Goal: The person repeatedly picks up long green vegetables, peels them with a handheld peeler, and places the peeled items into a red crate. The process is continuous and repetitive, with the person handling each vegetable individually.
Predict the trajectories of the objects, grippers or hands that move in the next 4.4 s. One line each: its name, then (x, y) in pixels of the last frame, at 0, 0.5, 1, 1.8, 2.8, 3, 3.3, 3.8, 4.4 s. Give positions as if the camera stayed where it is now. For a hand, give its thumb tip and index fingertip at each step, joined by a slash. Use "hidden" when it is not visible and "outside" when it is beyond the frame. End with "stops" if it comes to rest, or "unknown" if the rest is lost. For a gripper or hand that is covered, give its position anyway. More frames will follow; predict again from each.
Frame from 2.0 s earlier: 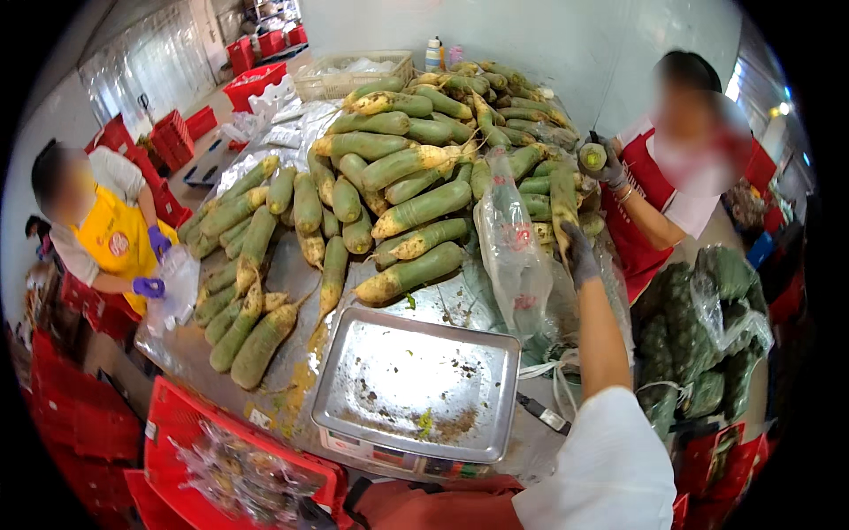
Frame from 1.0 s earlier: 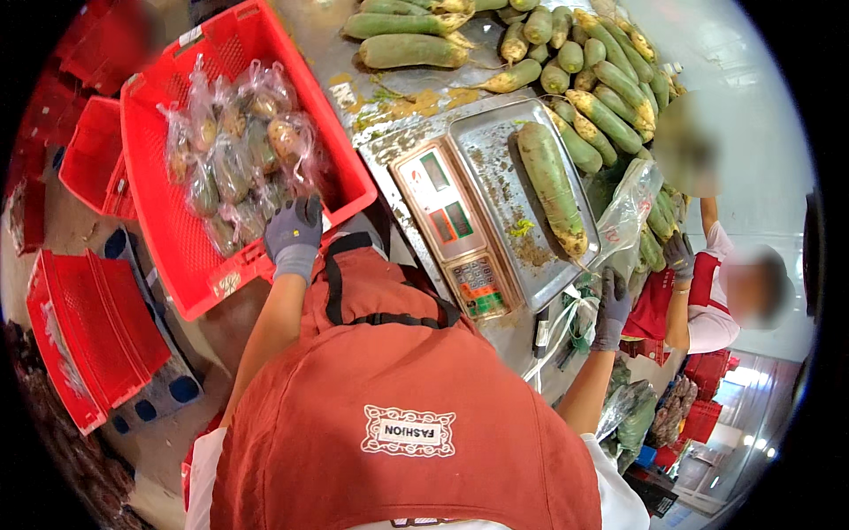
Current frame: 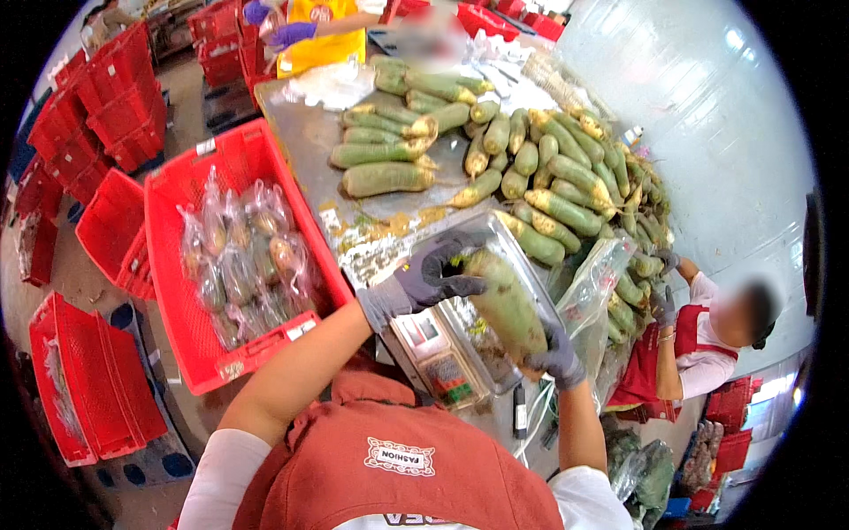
green radish with yellow tip: (507, 307) (520, 332) (493, 295) (464, 260) (486, 295) (493, 297) (492, 299) (482, 297) (476, 311)
left hand: (469, 286)/(479, 241) (508, 276)/(506, 278) (448, 261)/(462, 246) (357, 249)/(373, 205) (369, 233)/(416, 256) (379, 245)/(422, 274) (415, 288)/(430, 282) (368, 256)/(418, 269) (374, 277)/(412, 281)
right hand: (528, 360)/(518, 319) (523, 371)/(513, 351) (517, 307)/(514, 298) (614, 293)/(573, 253) (610, 314)/(598, 299) (607, 321)/(604, 301) (615, 317)/(608, 293) (616, 317)/(596, 287) (599, 321)/(590, 290)

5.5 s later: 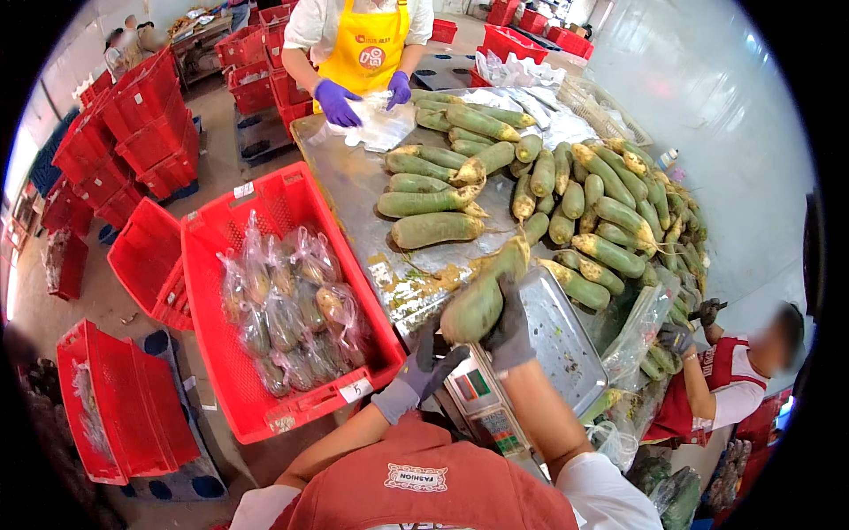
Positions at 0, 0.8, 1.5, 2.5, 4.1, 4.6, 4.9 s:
green radish with yellow tip: (484, 294) (440, 200) (437, 207) stops
slender green radish: (600, 405) (600, 405) (596, 404) (556, 325) (651, 391) (612, 379) (514, 215)
left hand: (454, 351)/(436, 322) (395, 389)/(382, 364) (382, 374)/(373, 349) (394, 373)/(393, 349) (403, 373)/(398, 355) (404, 375)/(396, 357) (406, 381)/(394, 367)
right hand: (506, 272)/(482, 268) (439, 199)/(433, 198) (572, 402)/(599, 417) (572, 370)/(593, 344) (670, 375)/(648, 363) (648, 361)/(620, 351) (538, 225)/(534, 234)

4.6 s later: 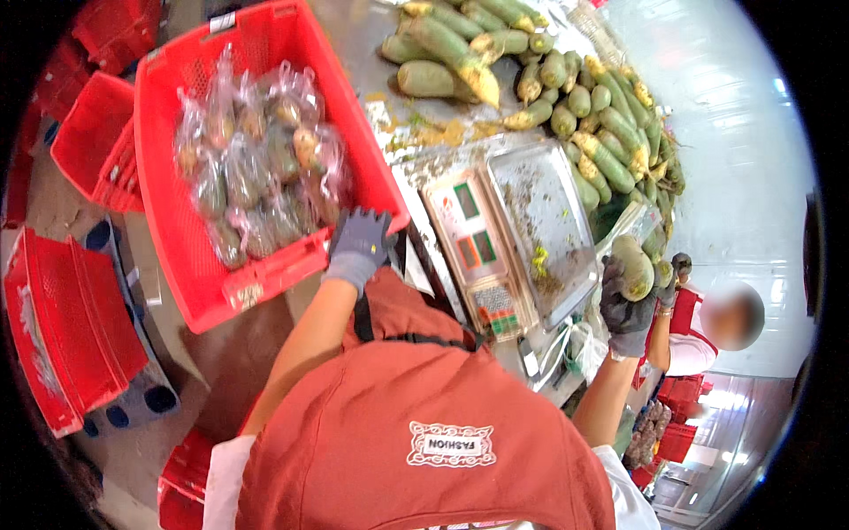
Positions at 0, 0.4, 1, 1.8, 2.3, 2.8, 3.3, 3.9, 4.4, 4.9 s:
slender green radish: (633, 269) (559, 81) (473, 24) hidden hidden hidden hidden hidden hidden hidden
green radish with muddy tip: hidden hidden hidden (672, 276) (665, 288) (641, 308) stops
thick green radish with long root: hidden hidden hidden hidden hidden (599, 268) (615, 281) (633, 250) (616, 254) (634, 315)
left hand: (392, 238)/(384, 216) (393, 246)/(377, 230) (388, 255)/(368, 237) (335, 249)/(328, 218) (395, 263)/(385, 234) (400, 281)/(385, 255) (355, 233)/(333, 210) (608, 303)/(662, 241) (623, 204)/(598, 173) (632, 271)/(638, 256)
right hand: (655, 266)/(629, 248) (575, 100)/(562, 110) (531, 126)/(537, 118) (612, 268)/(625, 262) (600, 259)/(609, 255) (626, 262)/(632, 252) (611, 282)/(628, 274) (671, 269)/(662, 243) (670, 306)/(637, 263) (662, 370)/(656, 340)

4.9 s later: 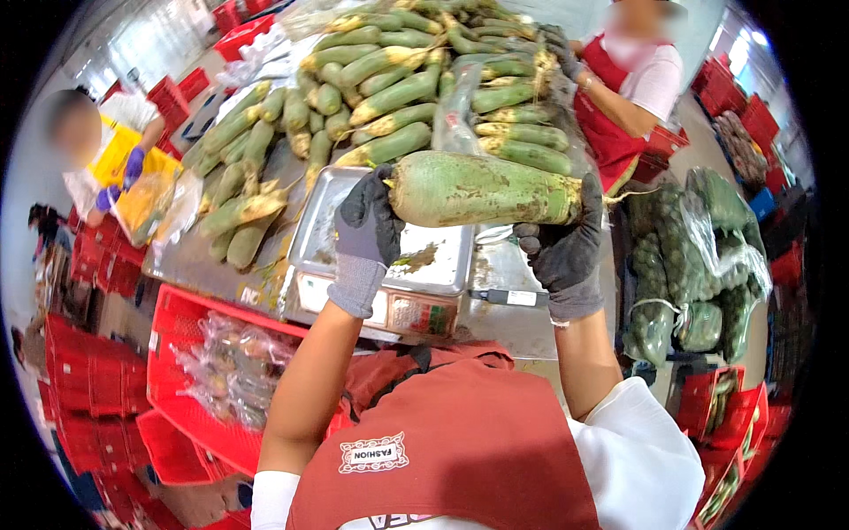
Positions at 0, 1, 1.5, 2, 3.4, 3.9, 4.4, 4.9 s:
thick green radish with long root: (488, 191) (506, 209) (505, 211) (502, 207) (496, 218) (455, 223) (359, 207) (359, 207)
left hand: (402, 196)/(400, 173) (433, 232)/(454, 219) (403, 207)/(453, 220) (391, 210)/(437, 215) (401, 216)/(465, 243) (345, 212)/(395, 220) (245, 375)/(238, 367) (279, 402)/(266, 410)
right hand: (593, 179)/(539, 173) (555, 233)/(545, 196) (598, 189)/(590, 157) (614, 185)/(599, 159) (595, 173)/(585, 165) (551, 174)/(529, 177) (452, 208)/(435, 226) (540, 210)/(539, 209)

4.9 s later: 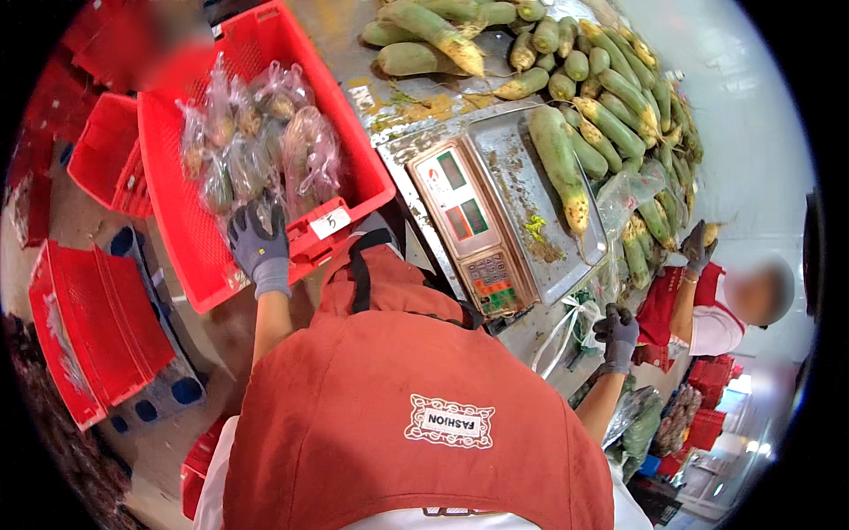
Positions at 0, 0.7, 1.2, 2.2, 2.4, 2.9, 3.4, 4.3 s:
thick green radish with long root: (558, 167) (555, 154) outside (480, 16) stops
curved green radish with long root: (609, 309) (609, 309) (609, 309) (609, 309) (609, 309) (609, 309) (624, 287) (562, 175)
left hand: (277, 209)/(252, 202) (279, 222)/(263, 223) (282, 237)/(270, 242) (292, 212)/(282, 222) (292, 213)/(282, 221) (291, 215)/(282, 222) (270, 212)/(258, 226) (277, 215)/(267, 225)
right hand: (610, 308)/(608, 306) (560, 198)/(588, 176) (501, 16)/(503, 19) (576, 183)/(571, 177) (568, 181)/(561, 177) (591, 269)/(579, 269) (583, 308)/(569, 290) (576, 241)/(577, 235)

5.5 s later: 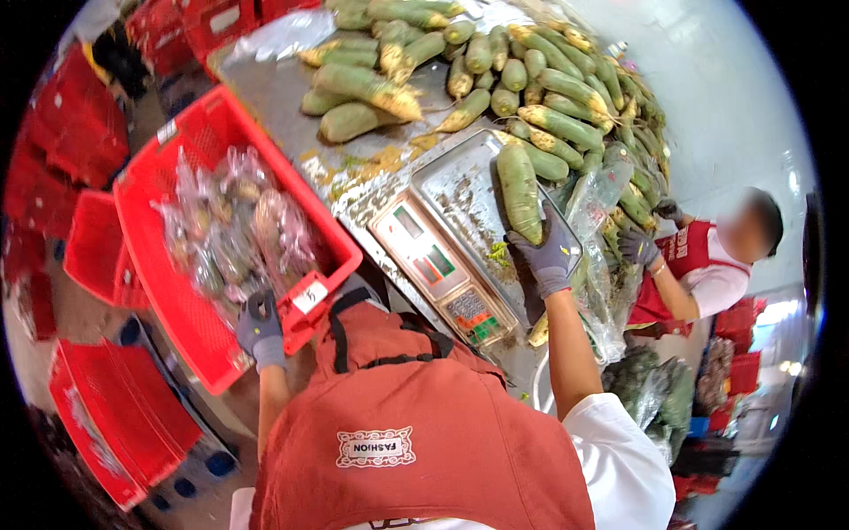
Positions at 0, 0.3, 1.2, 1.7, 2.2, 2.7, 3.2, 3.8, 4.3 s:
curved green radish with long root: (520, 193) (564, 193) (632, 282) (639, 293) (639, 306) (639, 294) (609, 270) (473, 65) (427, 26)
left hand: (266, 297)/(257, 297) (375, 235)/(341, 182) (560, 236)/(574, 269) (559, 265)/(567, 273) (544, 327)/(557, 258) (535, 295)/(571, 234) (582, 304)/(587, 230) (290, 282)/(256, 275) (286, 305)/(270, 294)
right hand: (511, 232)/(544, 204) (583, 230)/(566, 214) (613, 288)/(631, 264) (630, 282)/(659, 272) (634, 308)/(663, 289) (658, 316)/(647, 281) (602, 305)/(584, 282) (530, 91)/(498, 83) (385, 70)/(378, 78)

